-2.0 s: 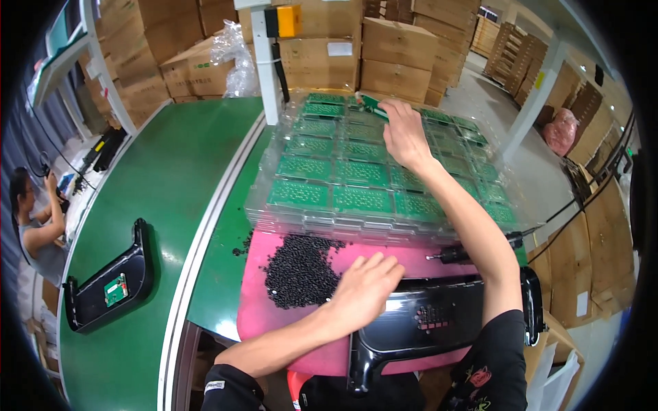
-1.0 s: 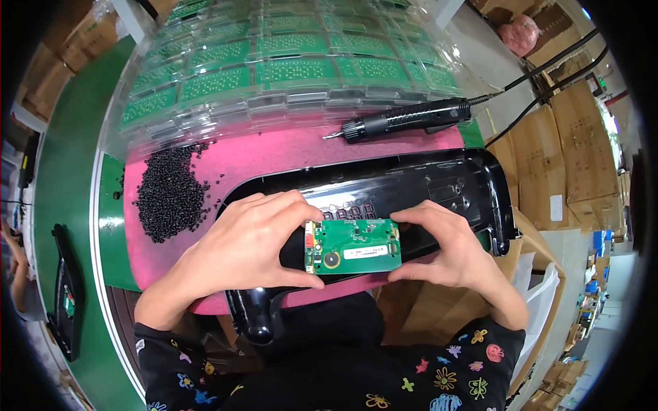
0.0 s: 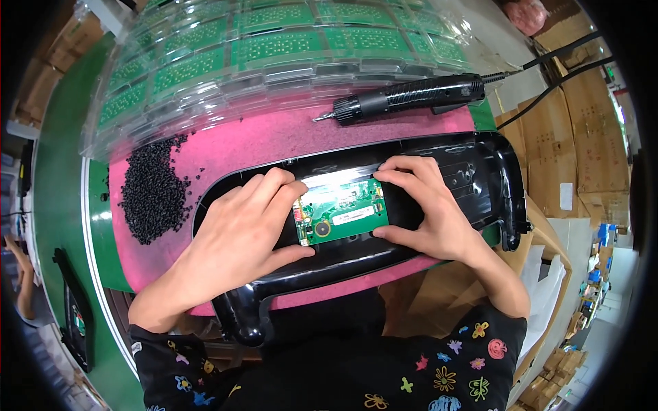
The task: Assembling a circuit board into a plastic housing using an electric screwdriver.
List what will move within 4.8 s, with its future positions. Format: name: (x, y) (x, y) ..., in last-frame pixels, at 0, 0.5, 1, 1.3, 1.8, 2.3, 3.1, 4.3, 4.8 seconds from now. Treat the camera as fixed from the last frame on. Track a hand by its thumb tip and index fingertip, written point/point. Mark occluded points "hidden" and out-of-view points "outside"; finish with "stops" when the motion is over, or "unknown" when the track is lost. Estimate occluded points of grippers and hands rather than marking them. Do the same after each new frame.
black electric screwdriver: (408, 99) (408, 99) (408, 99) (408, 99) (421, 92) (400, 61) (426, 198) (461, 221) (486, 183)
left hand: (301, 252)/(301, 192) (302, 250)/(301, 189) (306, 248)/(305, 190) (309, 247)/(302, 186) (204, 198)/(207, 163) (208, 181)/(210, 170) (260, 216)/(255, 203) (265, 203)/(258, 194) (295, 247)/(282, 237)
right hand: (385, 232)/(378, 175) (384, 230)/(380, 175) (391, 229)/(385, 172) (394, 223)/(394, 155) (470, 88)/(477, 64) (432, 48)/(397, 11) (577, 247)/(499, 83) (577, 285)/(530, 110) (562, 215)/(480, 127)

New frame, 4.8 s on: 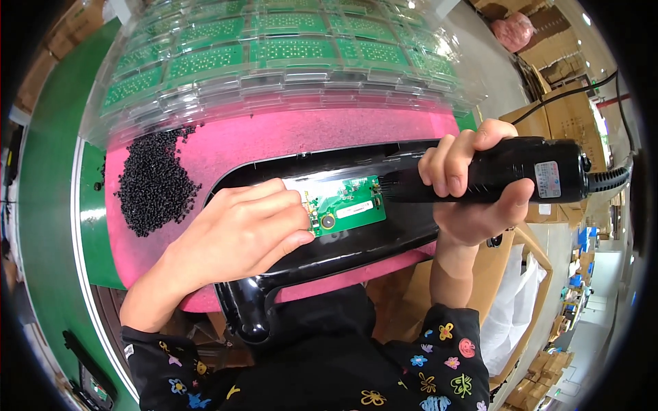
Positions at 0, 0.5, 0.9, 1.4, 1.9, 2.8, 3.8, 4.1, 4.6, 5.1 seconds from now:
black electric screwdriver: (483, 172) (475, 152) (477, 161) (459, 242) (418, 194) (417, 173) (427, 212) (425, 216) (411, 246) (403, 256)
left hand: (305, 239)/(294, 229) (305, 244)/(291, 238) (308, 239)/(291, 236) (311, 232)/(308, 217) (300, 224)/(287, 208) (300, 213)/(275, 208) (304, 228)/(298, 214) (303, 222)/(299, 212) (297, 208)/(295, 200) (306, 219)/(300, 210)
right hand: (545, 192)/(477, 129) (526, 170)/(450, 121) (486, 174)/(441, 129) (585, 304)/(551, 204) (547, 269)/(459, 150) (430, 194)/(384, 130) (555, 241)/(487, 174) (524, 282)/(453, 189) (431, 349)/(387, 236) (418, 359)/(359, 260)

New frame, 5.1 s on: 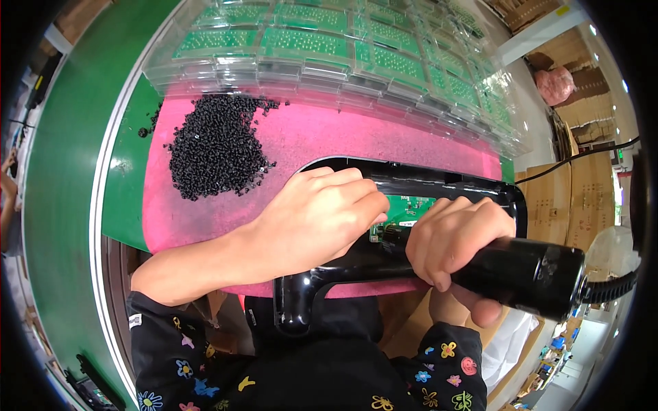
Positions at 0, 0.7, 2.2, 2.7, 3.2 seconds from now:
green circuit board: (403, 212) (403, 212) (403, 212) (396, 235) (388, 270)
black plastic housing: (401, 224) (401, 224) (401, 224) (397, 243) (438, 269)
black electric screwdriver: (488, 265) (504, 264) (522, 243) (482, 148) (482, 148)
left hand: (374, 222)/(372, 212) (372, 250)/(375, 230) (343, 183)/(366, 153) (341, 196)/(329, 183) (300, 242)/(297, 230)
right hand: (487, 347)/(457, 263) (557, 321)/(547, 261) (548, 284)/(522, 223) (546, 214)/(533, 182) outside

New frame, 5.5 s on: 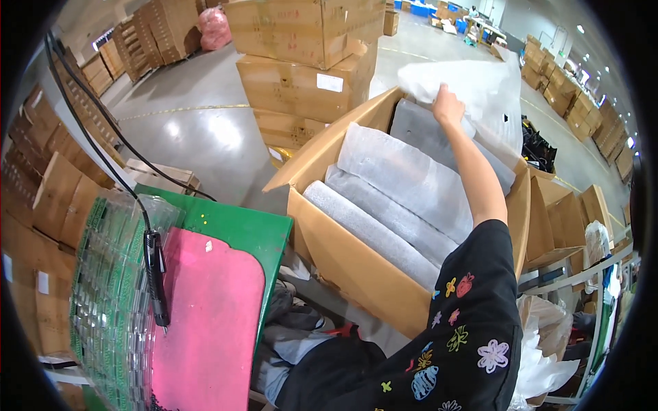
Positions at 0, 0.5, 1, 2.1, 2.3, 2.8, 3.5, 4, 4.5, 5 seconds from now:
green circuit board: hidden hidden hidden hidden hidden hidden (126, 391) (198, 388) (201, 380) (197, 374)
black plastic housing: hidden hidden (445, 139) (236, 343) (235, 342) (241, 340) (236, 346) stops
white foam wrapping sheet: (468, 90) (432, 147) (495, 131) hidden hidden hidden hidden hidden hidden hidden
right hand: (435, 102)/(440, 88) (399, 199)/(398, 174) (464, 142)/(462, 130) (171, 350)/(168, 338) (105, 348)/(100, 340) (92, 347)/(84, 336) (124, 355)/(114, 362) (244, 365)/(206, 345) (247, 351)/(211, 340) (237, 348)/(203, 340)

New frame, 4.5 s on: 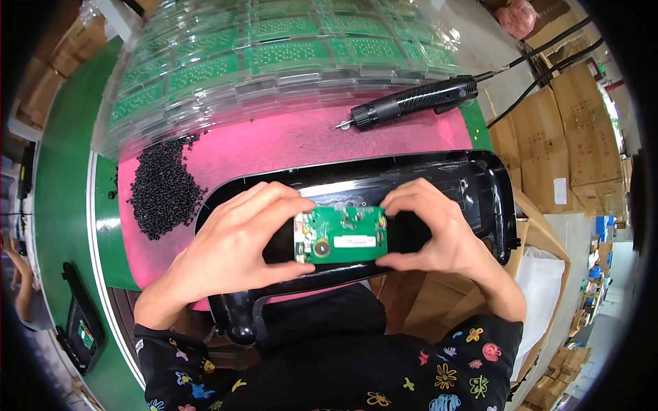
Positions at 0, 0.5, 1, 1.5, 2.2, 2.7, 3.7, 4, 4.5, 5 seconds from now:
black electric screwdriver: (413, 102) (413, 102) (413, 102) (413, 102) (413, 102) (429, 92) (352, 162) (339, 200) (335, 230) (320, 224)
green circuit board: (341, 234) (332, 220) (332, 221) (336, 221) (334, 218) stops
bunch of small black screws: hidden hidden hidden hidden hidden hidden (256, 197) (243, 205) (244, 207) (236, 207)
left hand: (301, 263)/(313, 205) (293, 253)/(302, 197) (295, 255)/(303, 198) (296, 255)/(304, 197) (291, 246)/(295, 194) (209, 189)/(212, 169) (246, 201)/(249, 189) (245, 192)/(251, 183) (262, 218)/(266, 200) (263, 218)/(261, 185)
right hand: (387, 257)/(392, 212) (375, 238)/(378, 195) (377, 239)/(377, 195) (381, 239)/(381, 196) (396, 225)/(401, 164) (469, 69)/(484, 64) (523, 133)/(420, 55) (561, 292)/(497, 95) (535, 376)/(537, 158) (512, 395)/(515, 155)

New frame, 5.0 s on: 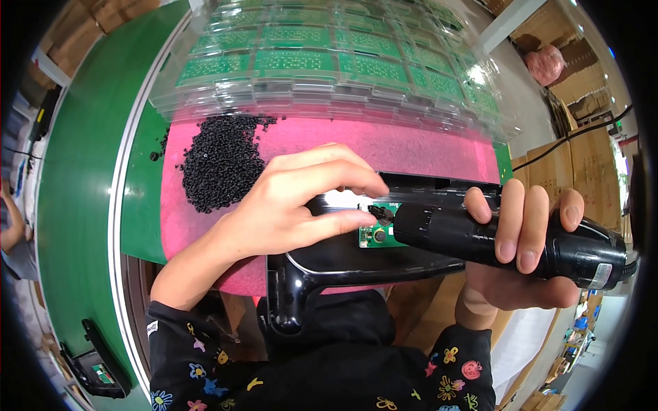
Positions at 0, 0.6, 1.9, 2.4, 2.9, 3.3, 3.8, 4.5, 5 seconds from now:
black electric screwdriver: (509, 240) (517, 251) (516, 221) (515, 215) (514, 266) (507, 278) (504, 264) (483, 209) (480, 227)
bunch of small black screws: (380, 214) (399, 226) (442, 219) (447, 215) (421, 234) (408, 238) (404, 228) hidden hidden
left hand: (368, 224)/(377, 194) (370, 229)/(381, 212) (371, 257)/(369, 241) (367, 255)/(361, 243) (374, 251)/(372, 237) (372, 251)/(377, 235) (363, 230)/(360, 221) (359, 215)/(355, 206) (359, 225)/(351, 214)
right hand: (569, 319)/(571, 219) (552, 333)/(563, 238) (524, 240)/(515, 182) (479, 220)/(490, 185) (540, 313)/(555, 266) (534, 335)/(558, 282) (519, 313)/(541, 255) (409, 221)/(437, 187) (432, 237)/(458, 198)

